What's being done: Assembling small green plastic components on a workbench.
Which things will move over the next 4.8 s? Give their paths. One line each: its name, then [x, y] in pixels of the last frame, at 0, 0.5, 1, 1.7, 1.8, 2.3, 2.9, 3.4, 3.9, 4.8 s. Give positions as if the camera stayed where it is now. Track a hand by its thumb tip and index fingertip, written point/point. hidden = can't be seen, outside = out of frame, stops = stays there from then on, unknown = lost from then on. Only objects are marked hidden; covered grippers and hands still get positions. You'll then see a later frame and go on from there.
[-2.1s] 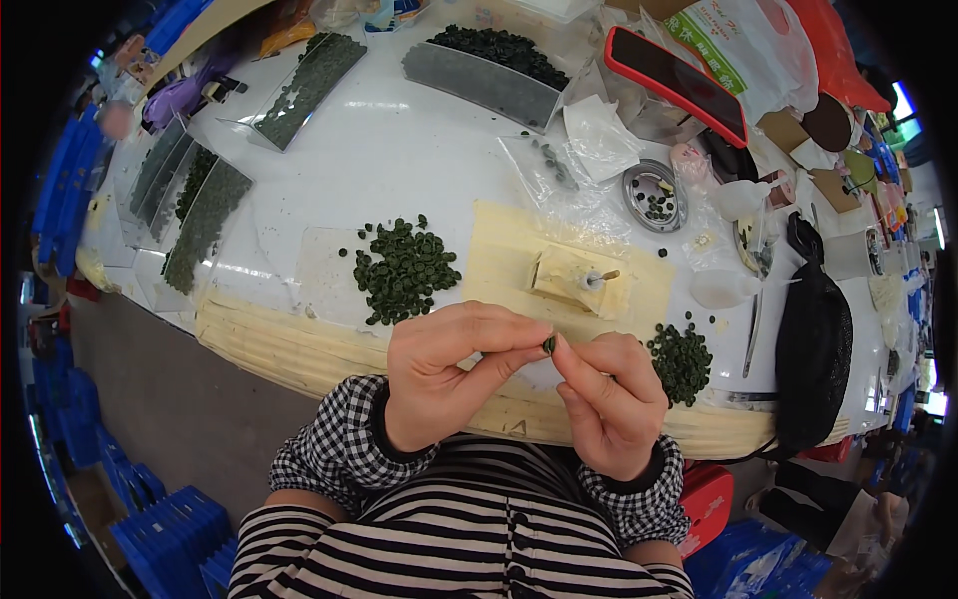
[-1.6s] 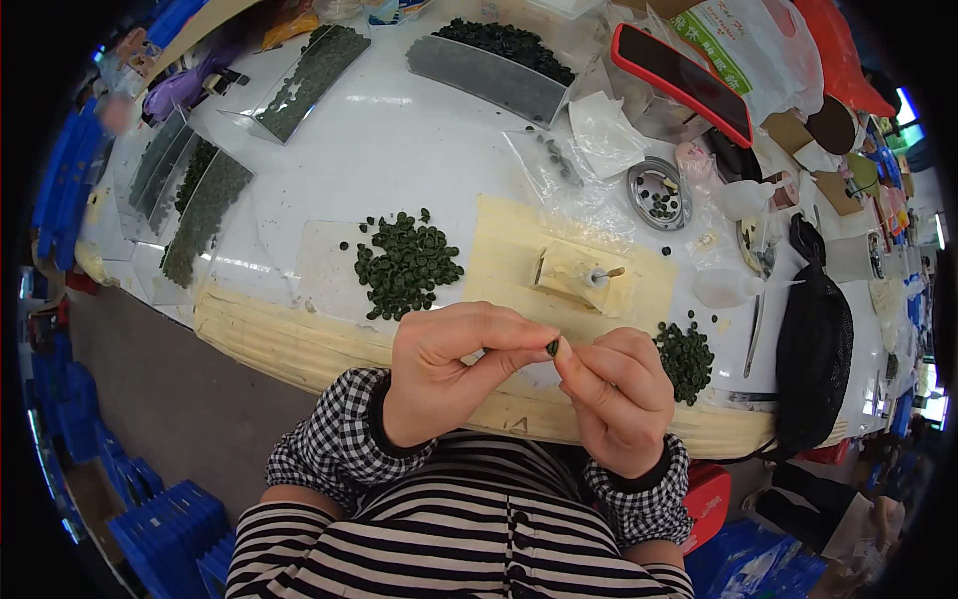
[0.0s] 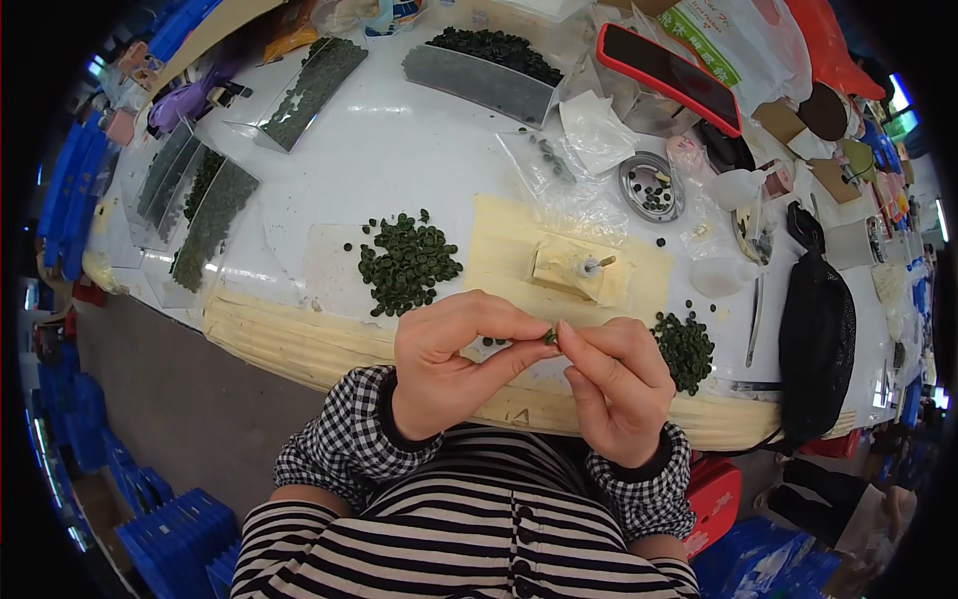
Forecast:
small dark green round plastic assembly: [551, 335] [550, 342] [551, 342] [552, 343] [552, 343] [553, 342] [557, 337] [555, 334] [572, 318] [559, 335]

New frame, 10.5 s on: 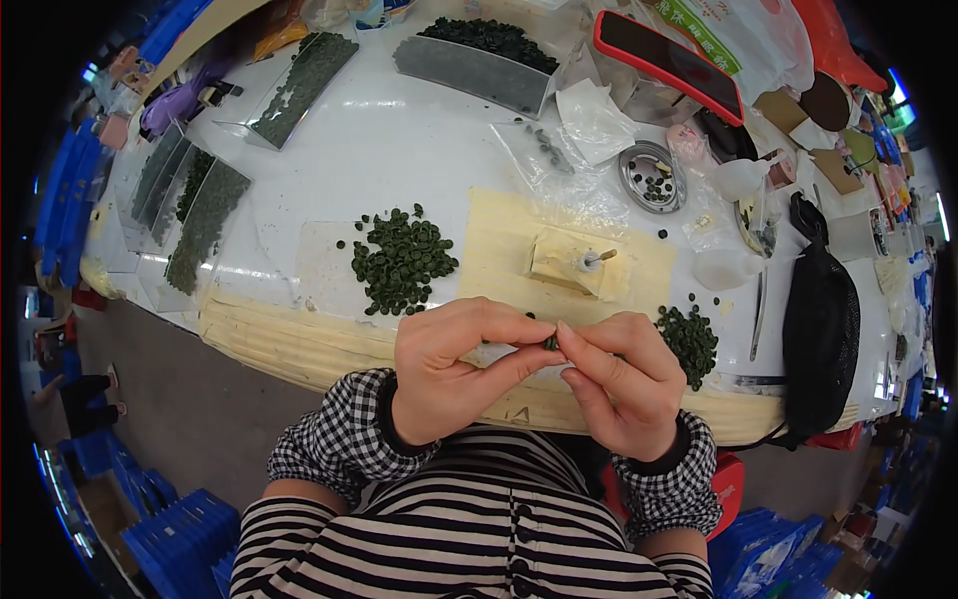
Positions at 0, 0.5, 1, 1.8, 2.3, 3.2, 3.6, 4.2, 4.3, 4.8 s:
small dark green round plastic assembly: [551, 343] [552, 343] [553, 339] [503, 374] [488, 348] [531, 408] [531, 409] [525, 406] [526, 406] [531, 359]
left hand: [541, 357]/[541, 328] [542, 357]/[543, 328] [544, 354]/[544, 327] [497, 383]/[508, 367] [477, 352]/[485, 348] [514, 419]/[519, 400] [515, 417]/[515, 401] [509, 413]/[511, 397] [510, 413]/[512, 397] [489, 374]/[488, 342]
right hand: [563, 370]/[558, 331] [564, 370]/[558, 331] [566, 372]/[561, 334] [586, 364]/[586, 335] [593, 357]/[593, 326] [544, 413]/[535, 395] [541, 412]/[541, 397] [544, 406]/[544, 407] [545, 405]/[545, 408] [555, 372]/[547, 356]

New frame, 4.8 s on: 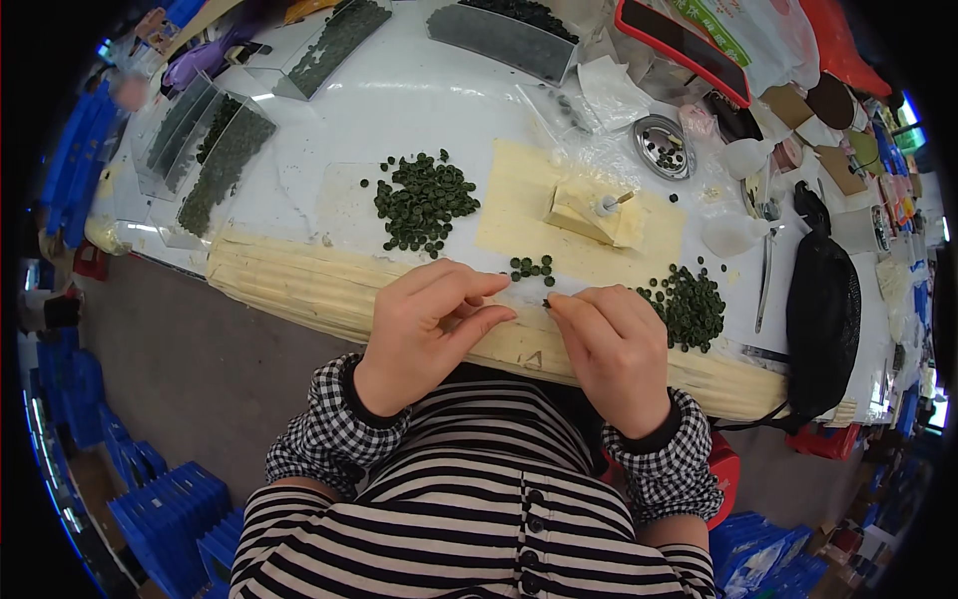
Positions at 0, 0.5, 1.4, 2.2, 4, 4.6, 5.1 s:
left hand: [503, 316]/[505, 281] [489, 307]/[497, 278] [427, 432]/[423, 432] [425, 303]/[420, 300] [370, 192]/[377, 185] [362, 193]/[369, 185] [386, 219]/[385, 197]
right hand: [568, 320]/[562, 299] [534, 416]/[535, 403] [635, 366]/[627, 362] [634, 363]/[636, 359] unknown

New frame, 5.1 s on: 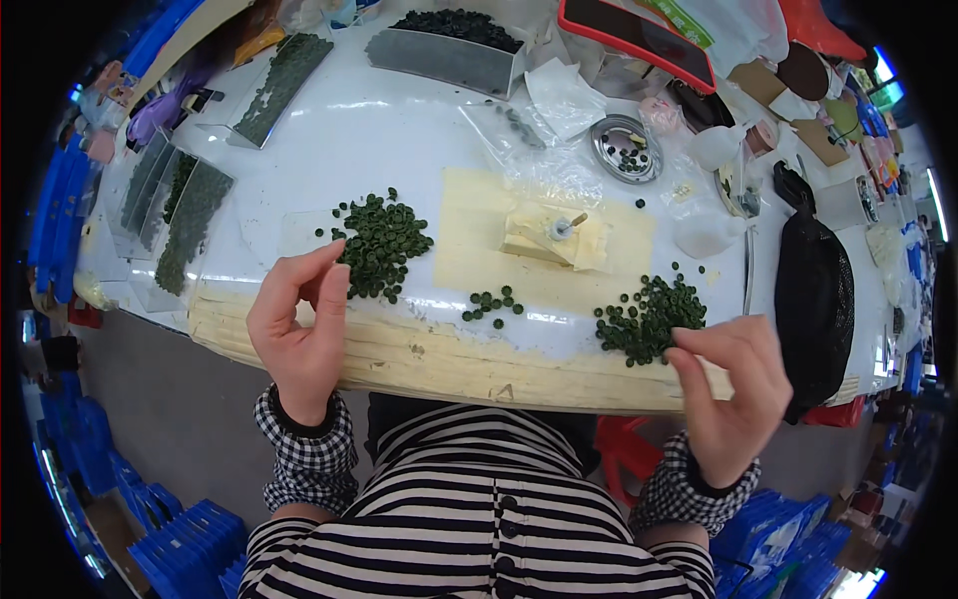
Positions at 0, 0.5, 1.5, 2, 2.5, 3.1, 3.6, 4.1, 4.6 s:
small green plastic cap: hidden hidden hidden hidden [507, 279] [532, 298] [538, 305] [531, 299] [529, 297]
small green plastic disc: hidden hidden hidden hidden [571, 303] [552, 302] [548, 299] [534, 298] [532, 296]
left hand: [343, 269]/[339, 247] [415, 270]/[419, 243] [483, 338]/[497, 310] [485, 298]/[503, 273] [484, 284]/[514, 257] [516, 316]/[531, 278] [520, 322]/[532, 291] [516, 315]/[527, 286] [511, 316]/[525, 281]
right hand: [690, 360]/[708, 342] [607, 318]/[611, 310] [555, 339]/[551, 319] [586, 355]/[593, 343] [569, 311]/[578, 291] [553, 315]/[558, 295] [552, 311]/[558, 294] [545, 314]/[545, 288] [541, 323]/[536, 290]

